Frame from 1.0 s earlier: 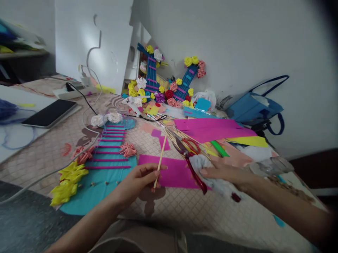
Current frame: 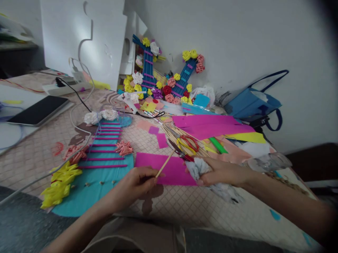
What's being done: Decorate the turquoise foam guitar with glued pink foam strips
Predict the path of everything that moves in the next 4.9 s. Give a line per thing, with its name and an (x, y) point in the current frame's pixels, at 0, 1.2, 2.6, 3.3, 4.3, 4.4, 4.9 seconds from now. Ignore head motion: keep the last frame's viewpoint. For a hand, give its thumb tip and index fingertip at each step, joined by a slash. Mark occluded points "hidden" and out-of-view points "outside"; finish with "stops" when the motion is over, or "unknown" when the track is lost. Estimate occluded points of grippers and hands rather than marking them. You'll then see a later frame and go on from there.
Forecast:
short wooden skewer: (164, 165) (159, 149) (158, 134) (154, 137) (161, 166) (161, 164) (159, 158)
red cutters with cloth-wrapped handle: (194, 164) (186, 149) (180, 136) hidden (199, 113) (199, 113) (201, 117)
left hand: (160, 180)/(160, 188) (153, 159)/(155, 168) (149, 140)/(151, 144) (143, 144)/(148, 146) (148, 165)/(152, 167) (148, 162)/(152, 166) (147, 156)/(148, 161)
right hand: (200, 183)/(187, 169) (185, 164)/(184, 159) (180, 147)/(178, 144) unknown

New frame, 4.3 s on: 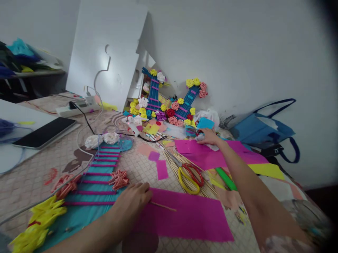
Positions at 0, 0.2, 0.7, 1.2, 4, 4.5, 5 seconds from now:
short wooden skewer: (158, 204) (159, 202) (157, 195) hidden (149, 222) (149, 224) (150, 228)
red cutters with cloth-wrapped handle: (203, 137) (203, 137) (206, 144) stops
red and yellow scissors: (186, 174) (186, 174) (185, 175) (191, 173) outside outside outside
pink foam strip: (182, 215) (182, 215) (182, 215) (182, 215) (177, 211) stops
left hand: (144, 203)/(148, 205) (144, 199)/(148, 204) (144, 191)/(145, 197) (149, 181)/(152, 183) (159, 233)/(159, 235) (159, 235)/(161, 235) (160, 237)/(162, 238)
right hand: (197, 142)/(198, 131) (197, 143)/(197, 131) (185, 175)/(190, 169) (191, 176)/(195, 173) outside outside unknown

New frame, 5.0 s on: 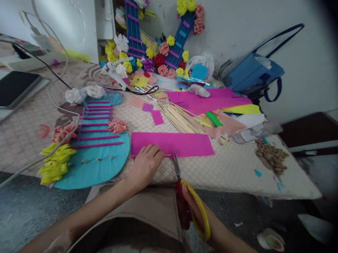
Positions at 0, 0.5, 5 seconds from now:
short wooden skewer: (152, 155) (152, 155) (169, 164)
red and yellow scissors: (182, 187) (182, 186) (183, 173)
pink foam strip: (172, 144) (172, 144) (172, 153)
left hand: (161, 158)/(162, 159) (161, 159)/(162, 160) (167, 166)/(166, 168)

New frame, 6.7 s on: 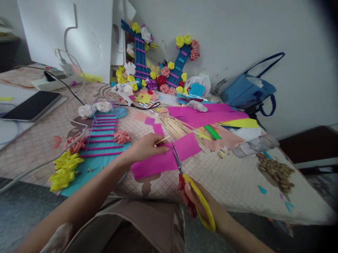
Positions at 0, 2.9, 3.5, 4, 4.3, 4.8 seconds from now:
short wooden skewer: (162, 141) (148, 123) stops
red and yellow scissors: (184, 179) (180, 180) (178, 180) (178, 178) (177, 176) (193, 149)
pink foam strip: (166, 157) (143, 162) (140, 163) (140, 163) (141, 163) (148, 164)
left hand: (170, 149)/(164, 151) (168, 145)/(164, 135) stops
right hand: (183, 184)/(181, 195) (176, 191)/(161, 188) (179, 191)/(161, 188) (177, 188)/(168, 187) (175, 191)/(170, 189) (174, 160)/(178, 154)

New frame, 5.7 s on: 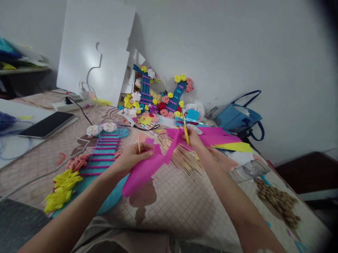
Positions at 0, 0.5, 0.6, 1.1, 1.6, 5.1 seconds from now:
short wooden skewer: (139, 144) (144, 151) (145, 151) (143, 149) hidden hidden
red and yellow scissors: (186, 131) (188, 120) (189, 120) (193, 137) (190, 157) (177, 213)
pink foam strip: (144, 172) (146, 178) (148, 177) (149, 172) (168, 168) (161, 154)
pink foam offcut: (175, 143) (175, 128) (173, 127) (171, 133) stops
left hand: (156, 154)/(154, 149) (159, 160)/(158, 160) (160, 159)/(160, 159) (159, 157)/(159, 151) (157, 151)/(160, 148) (151, 150)/(156, 147)
right hand: (180, 132)/(180, 133) (185, 119)/(186, 119) (184, 119)/(185, 119) (186, 133)/(185, 136) (178, 162)/(184, 159) (178, 231)/(167, 218)

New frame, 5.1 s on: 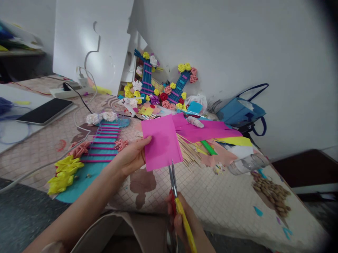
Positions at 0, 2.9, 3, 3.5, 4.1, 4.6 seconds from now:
red and yellow scissors: (176, 200) (173, 194) (173, 193) (172, 192) (171, 191) (169, 182)
pink foam strip: (162, 143) (160, 152) (160, 152) (159, 152) (159, 152) (157, 149)
left hand: (152, 140)/(157, 136) (153, 148)/(156, 145) (153, 149)/(156, 146) (153, 148)/(156, 145) (151, 148)/(157, 144) (150, 145)/(153, 143)
right hand: (177, 215)/(166, 203) (177, 203)/(164, 201) (175, 202)/(163, 200) (169, 202)/(163, 201) (169, 201)/(160, 199) (165, 190)/(159, 190)

